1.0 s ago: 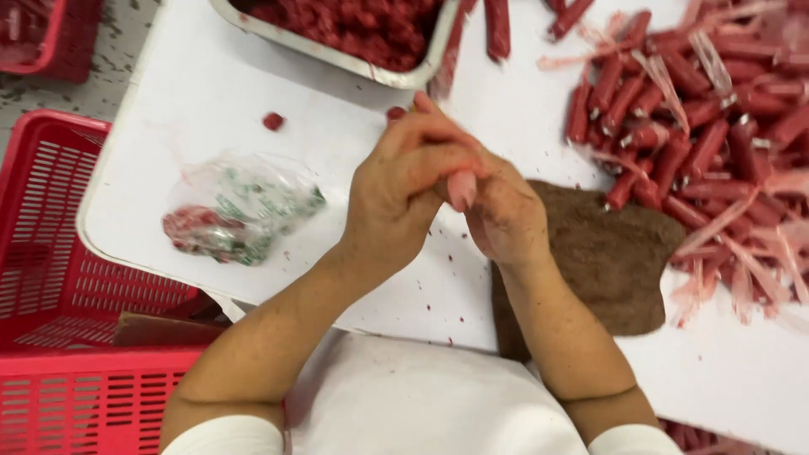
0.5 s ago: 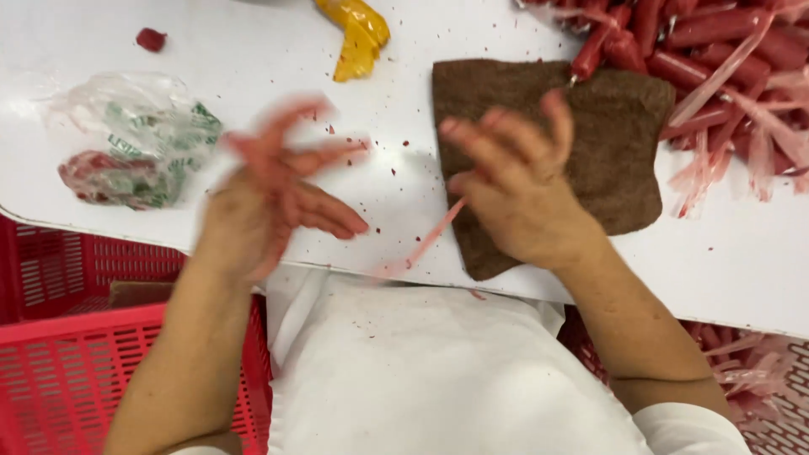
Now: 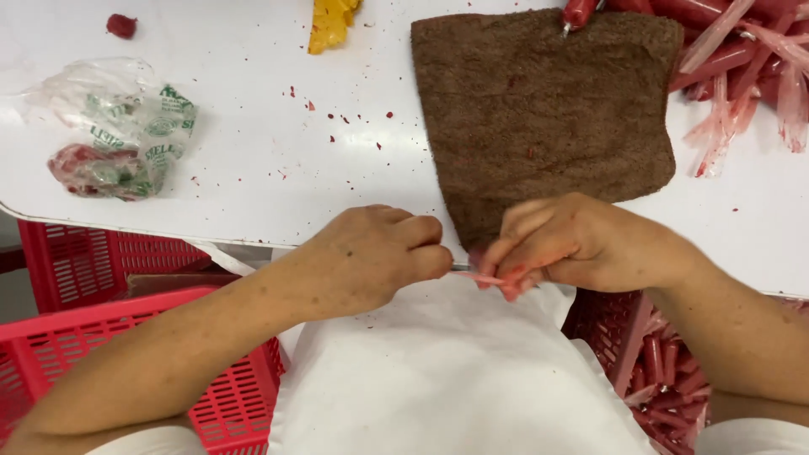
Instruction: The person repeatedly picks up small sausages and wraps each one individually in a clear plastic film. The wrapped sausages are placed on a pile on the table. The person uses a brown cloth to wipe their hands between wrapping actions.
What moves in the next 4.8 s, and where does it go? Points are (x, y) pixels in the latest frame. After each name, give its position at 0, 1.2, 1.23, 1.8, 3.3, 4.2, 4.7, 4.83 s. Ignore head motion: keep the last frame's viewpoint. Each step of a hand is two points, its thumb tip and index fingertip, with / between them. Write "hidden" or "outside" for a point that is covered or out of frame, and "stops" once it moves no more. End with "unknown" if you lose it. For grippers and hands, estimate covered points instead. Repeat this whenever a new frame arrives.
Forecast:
red sausage in clear plastic casing: (496, 272) (486, 132) (486, 132) (517, 136) (459, 116) (450, 174) (465, 182) (449, 179)
left hand: (394, 258)/(430, 266) (512, 197)/(508, 154) (507, 204)/(501, 165) (539, 134)/(552, 90) (453, 140)/(453, 137) (455, 195)/(459, 191) (455, 184)/(441, 185) (451, 173)/(425, 183)
right hand: (515, 278)/(502, 290) (509, 137)/(507, 127) (504, 134)/(505, 122) (497, 113)/(507, 118) (585, 8)/outside (549, 109)/(503, 133) (514, 159)/(488, 158) (506, 145)/(489, 166)

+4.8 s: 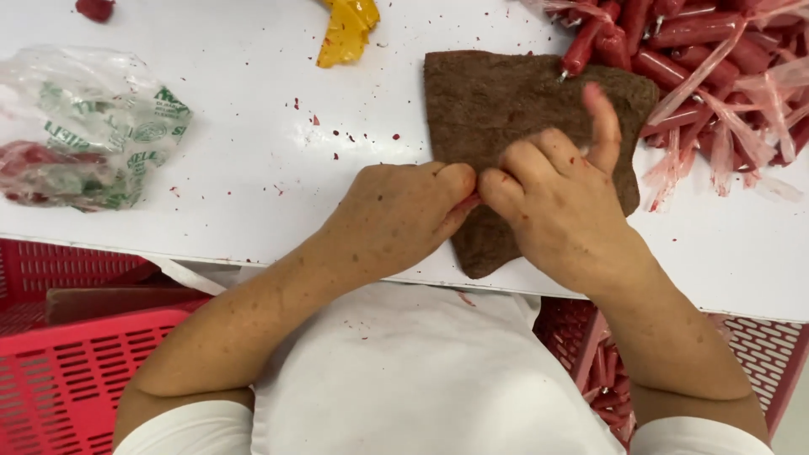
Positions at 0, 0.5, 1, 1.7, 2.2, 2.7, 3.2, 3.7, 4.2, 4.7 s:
red sausage in clear plastic casing: (468, 202) (354, 174) (237, 107) (418, 168) (453, 220) (462, 183) (502, 209) (510, 160) (536, 140) (527, 151)
left hand: (470, 197)/(442, 204) (371, 222)/(363, 178) (219, 88)/(230, 80) (417, 159)/(414, 173) (422, 275)/(428, 288) (496, 208)/(496, 230) (502, 213)/(487, 221) (513, 230)/(512, 186) (522, 186)/(529, 150) (536, 161)/(525, 152)
right hand: (526, 174)/(508, 193) (439, 156)/(434, 165) unknown

